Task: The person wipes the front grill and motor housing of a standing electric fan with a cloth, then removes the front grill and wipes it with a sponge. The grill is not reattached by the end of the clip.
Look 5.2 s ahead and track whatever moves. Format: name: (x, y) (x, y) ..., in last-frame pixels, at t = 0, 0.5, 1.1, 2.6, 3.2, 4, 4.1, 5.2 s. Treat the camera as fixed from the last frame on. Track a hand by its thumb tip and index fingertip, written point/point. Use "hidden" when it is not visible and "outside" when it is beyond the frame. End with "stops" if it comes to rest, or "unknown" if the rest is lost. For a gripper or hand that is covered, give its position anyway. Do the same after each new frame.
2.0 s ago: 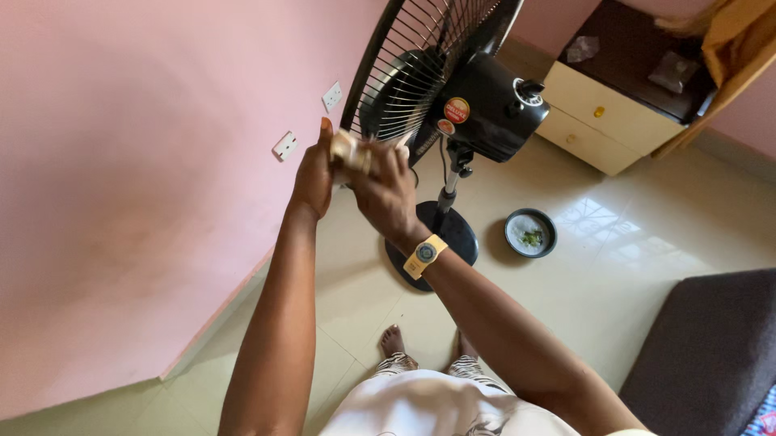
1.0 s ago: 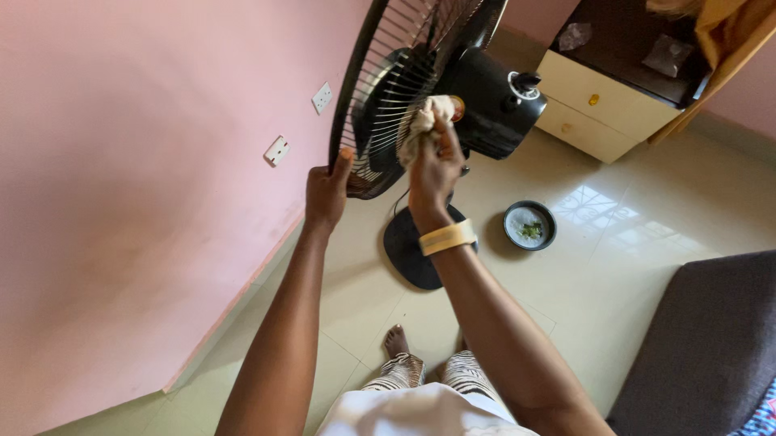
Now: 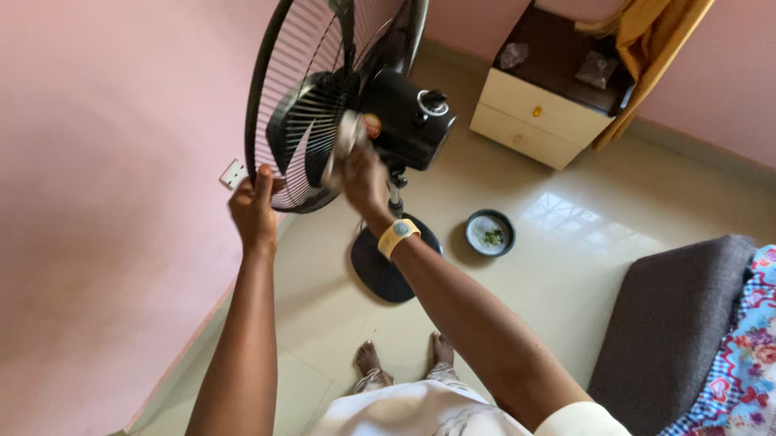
cream cleaning cloth: (346, 143) (305, 114) (293, 35) (356, 116) (362, 165) (354, 134) (374, 107) (397, 70)
left hand: (267, 165)/(274, 184) (250, 96)/(266, 120) (254, 104)/(268, 118) (261, 96)/(278, 126) (261, 98)/(277, 126) (281, 107)/(224, 116) (317, 100)/(235, 105) (426, 137)/(374, 88)
right hand: (341, 155)/(350, 141) (305, 158)/(290, 126) (315, 71)/(301, 52) (366, 148)/(366, 148) (376, 189)/(369, 185) (368, 131)/(363, 119) (394, 83)/(389, 80) (392, 78)/(386, 63)

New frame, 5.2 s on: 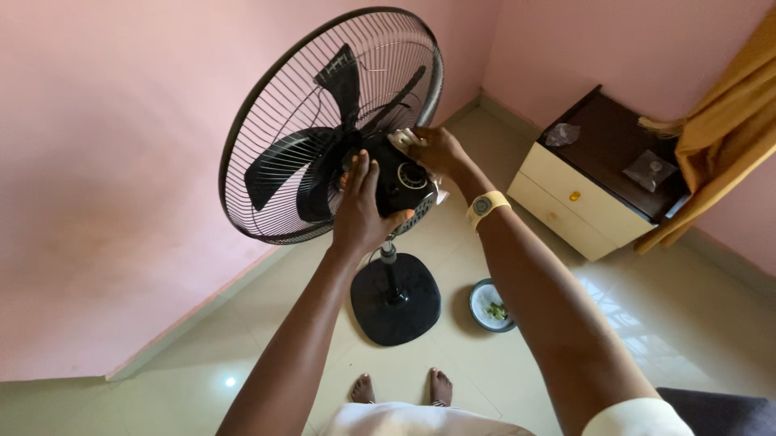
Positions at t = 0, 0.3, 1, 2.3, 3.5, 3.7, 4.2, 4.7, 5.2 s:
cream cleaning cloth: (407, 143) (403, 146) (433, 189) (409, 236) (395, 134) (400, 137) (439, 69) (394, 50) (413, 46)
left hand: (411, 217)/(371, 160) (413, 220)/(372, 161) (387, 221)/(371, 170) (371, 212)/(372, 169) (376, 211)/(372, 173) (379, 207)/(376, 174) (387, 198)/(373, 173) (391, 197)/(376, 183) (376, 107)/(373, 85)
right hand: (399, 150)/(400, 133) (381, 190)/(374, 166) (403, 232)/(413, 205) (408, 230)/(407, 214) (400, 138)/(391, 137) (401, 143)/(398, 138) (399, 81)/(420, 44) (349, 105)/(346, 62) (390, 74)/(400, 37)

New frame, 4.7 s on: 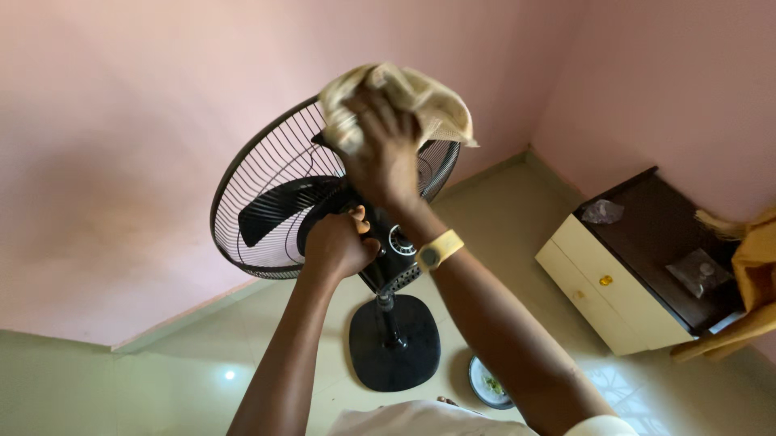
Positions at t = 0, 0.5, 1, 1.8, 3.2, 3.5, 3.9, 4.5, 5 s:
cream cleaning cloth: (400, 104) (425, 100) (441, 107) (407, 162) (406, 196) (400, 211) (438, 172) (442, 155) (401, 198)
left hand: (374, 244)/(364, 225) (366, 159)/(367, 137) (331, 176)/(307, 89) (330, 174)/(305, 91) (413, 231)/(406, 216) stops
right hand: (345, 149)/(347, 108) (396, 123)/(412, 90) (423, 128)/(433, 108) (389, 183)/(404, 163) (407, 197)/(404, 199) (397, 216)/(390, 217) (445, 171)/(445, 160) (446, 157)/(446, 158) (406, 202)/(396, 201)

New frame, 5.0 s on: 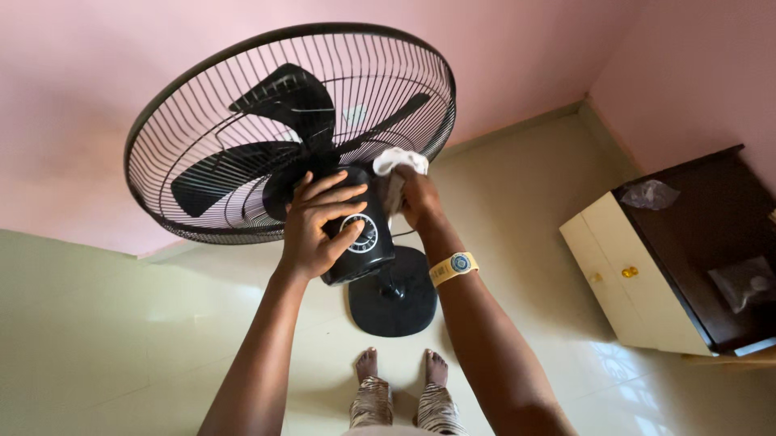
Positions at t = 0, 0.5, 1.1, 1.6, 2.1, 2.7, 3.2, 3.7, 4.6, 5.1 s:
cream cleaning cloth: (398, 167) (407, 195) (433, 186) (364, 179) (273, 245) (320, 209) (279, 216) (194, 177) (219, 193) (240, 212)
black standing fan: (342, 200) (337, 200) (332, 199) (332, 199) (325, 195) (315, 192) (323, 185) (323, 185) (277, 197) (277, 197)
left hand: (363, 223)/(367, 209) (275, 235)/(279, 229) (395, 189)/(388, 183) (346, 156)/(355, 151) (261, 233)/(262, 229) (328, 200)/(324, 192) (284, 211)/(270, 201) (228, 196)/(212, 182) (224, 224)/(242, 216) (248, 217)/(255, 218)
right hand: (402, 174)/(391, 170) (401, 205)/(397, 211) (452, 180)/(442, 159) (380, 183)/(395, 144) (339, 188)/(344, 172) (337, 198)/(335, 181) (343, 194)/(340, 176) (345, 196)/(342, 180) (209, 259)/(217, 177) (267, 216)/(272, 174)

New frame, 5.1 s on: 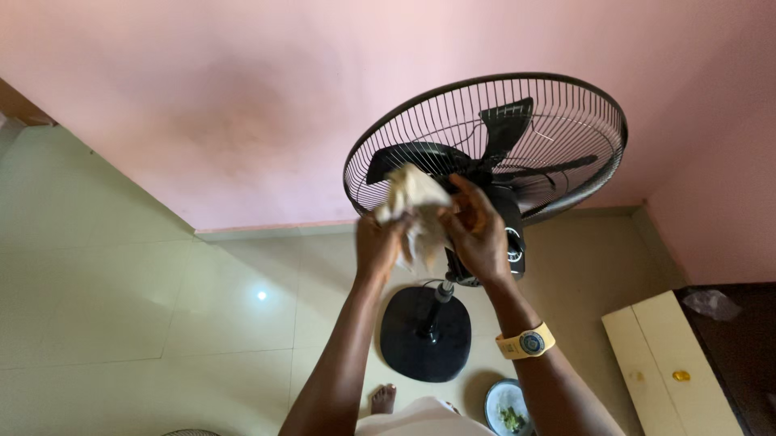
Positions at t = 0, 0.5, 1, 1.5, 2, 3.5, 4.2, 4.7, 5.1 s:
cream cleaning cloth: (412, 208) (472, 139) (415, 220) (421, 256) (426, 233) hidden (390, 253) (567, 204) (506, 212)
left hand: (416, 214)/(411, 217) (475, 165)/(487, 147) (409, 232)/(411, 225) (422, 240)/(424, 242) (429, 238)/(431, 243) (416, 237)/(433, 223) (374, 248)/(375, 240) (489, 212)/(474, 181) (494, 245)/(466, 199)
right hand: (446, 216)/(455, 185) (468, 229)/(478, 207) (465, 235)/(475, 206) (467, 236)/(477, 206) (468, 237)/(477, 206) (460, 244)/(473, 211) (477, 239)/(484, 207) (539, 219)/(558, 195) (508, 226)/(492, 227)

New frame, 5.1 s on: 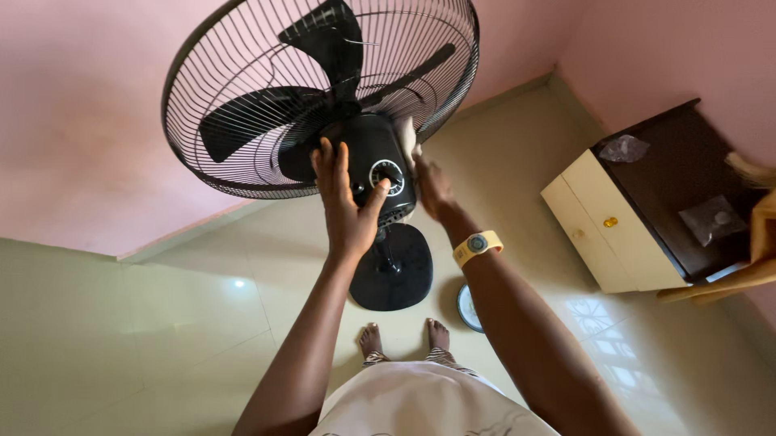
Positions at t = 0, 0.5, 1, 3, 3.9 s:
cream cleaning cloth: (407, 137) (396, 150) hidden hidden hidden
black standing fan: (358, 145) (339, 155) (330, 162) (420, 222) (420, 222)
left hand: (388, 184)/(341, 144) (381, 178)/(328, 148) (377, 179)/(317, 159) (320, 384)/(310, 375) outside
right hand: (412, 152)/(401, 158) (400, 155)/(387, 161) (387, 165)/(384, 173) (389, 194)/(397, 145) outside/(287, 435)

